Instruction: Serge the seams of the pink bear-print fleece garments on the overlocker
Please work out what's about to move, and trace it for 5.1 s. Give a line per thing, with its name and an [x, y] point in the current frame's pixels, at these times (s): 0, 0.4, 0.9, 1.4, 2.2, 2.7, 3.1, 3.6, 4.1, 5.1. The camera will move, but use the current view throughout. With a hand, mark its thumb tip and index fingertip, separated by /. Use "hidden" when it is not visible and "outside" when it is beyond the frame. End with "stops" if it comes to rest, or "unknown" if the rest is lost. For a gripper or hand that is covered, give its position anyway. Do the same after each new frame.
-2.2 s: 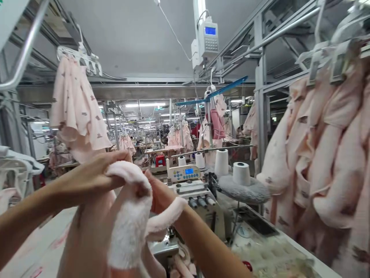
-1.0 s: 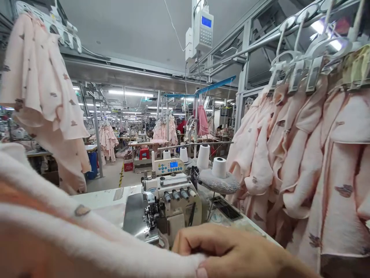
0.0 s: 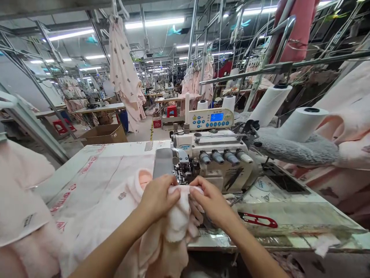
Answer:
pink bear-print fleece garment: [130, 228] [129, 223] [138, 217] [129, 219] [129, 230] [129, 224] [128, 217] [127, 229] [124, 230] [122, 223]
left hand: [175, 190]/[175, 190] [174, 184]/[174, 185] [175, 183]/[173, 185] [174, 181]/[174, 185] [179, 227]/[185, 231] [180, 196]/[187, 185] [183, 198]/[189, 186] [178, 225]/[187, 222] [180, 238]/[191, 234] [168, 218]/[181, 201]
right hand: [192, 189]/[192, 192] [193, 182]/[191, 184] [193, 181]/[192, 185] [193, 180]/[190, 181] [190, 210]/[183, 212] [186, 206]/[184, 197] [190, 201]/[192, 198] [186, 231]/[182, 229] [187, 236]/[180, 242] [202, 222]/[192, 218]

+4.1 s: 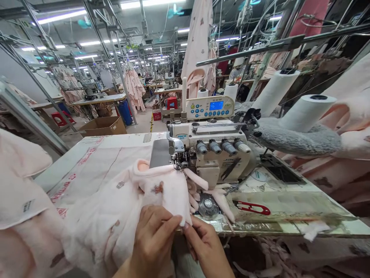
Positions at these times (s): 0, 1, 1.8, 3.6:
left hand: [172, 224]/[183, 220] [162, 206]/[176, 190] [163, 172]/[170, 163] unknown
right hand: [180, 221]/[173, 228] [196, 209]/[186, 206] [188, 181]/[184, 179] unknown

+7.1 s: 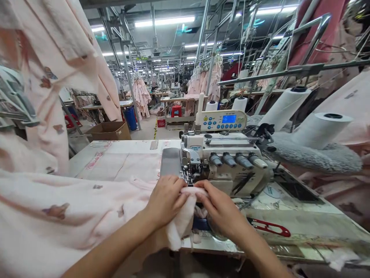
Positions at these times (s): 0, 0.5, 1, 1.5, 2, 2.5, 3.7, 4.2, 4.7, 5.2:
pink bear-print fleece garment: [75, 216] [105, 203] [96, 206] [97, 207] [117, 197] [119, 199] [86, 212] [93, 206] [87, 203] [64, 213]
left hand: [187, 191]/[185, 192] [182, 181]/[183, 185] [182, 178]/[184, 183] [182, 178]/[181, 182] [183, 182]/[186, 183] [183, 201]/[197, 192] [183, 190]/[183, 189] [175, 168]/[173, 169] [173, 153]/[171, 147] [145, 170]/[143, 165]
right hand: [197, 191]/[194, 190] [200, 183]/[198, 187] [200, 180]/[198, 184] [189, 201]/[186, 213] [196, 195]/[199, 209] [197, 196]/[196, 206] [210, 233]/[201, 232] [203, 210]/[195, 206] [202, 193]/[198, 191] [178, 235]/[173, 226]

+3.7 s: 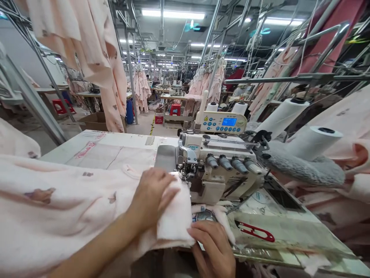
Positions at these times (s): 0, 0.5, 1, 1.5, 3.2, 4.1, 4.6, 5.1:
pink bear-print fleece garment: [69, 205] [78, 198] [72, 194] [44, 204] hidden hidden hidden hidden
pink bear-print fleece garment: hidden hidden hidden hidden outside hidden [42, 194] [42, 207]
left hand: [176, 189]/[176, 188] [169, 166]/[168, 166] [169, 150]/[167, 144] [138, 165]/[137, 160] outside [95, 180]/[119, 136] [114, 139]/[124, 119] [181, 205]/[176, 200]
right hand: [199, 234]/[191, 232] [194, 210]/[187, 206] [195, 193]/[191, 191] [166, 234]/[162, 224] outside/[97, 271] unknown

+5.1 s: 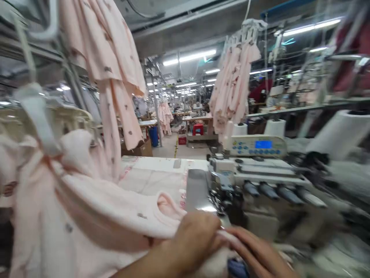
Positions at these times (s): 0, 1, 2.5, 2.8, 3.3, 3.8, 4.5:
pink bear-print fleece garment: [110, 220] [137, 206] [151, 223] [148, 222] [142, 221] [150, 217] [142, 209]
left hand: [224, 239]/[216, 232] [213, 206]/[214, 209] [227, 263]/[232, 266] outside [239, 248]/[236, 231] outside/[233, 246] [199, 213]/[214, 204]
right hand: [234, 238]/[223, 229] [236, 208]/[234, 210] [232, 265]/[225, 261] outside outside/[245, 274] outside/[241, 262] [240, 221]/[232, 217]

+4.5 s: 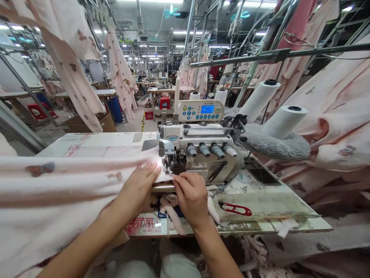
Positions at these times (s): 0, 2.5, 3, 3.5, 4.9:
pink bear-print fleece garment: hidden outside outside [31, 252] [81, 205]
left hand: [145, 181]/[161, 170] outside [62, 230]/[74, 202] [72, 152]/[81, 145] [157, 171]/[158, 175]
right hand: [178, 180]/[173, 178] [91, 273]/[94, 255] unknown

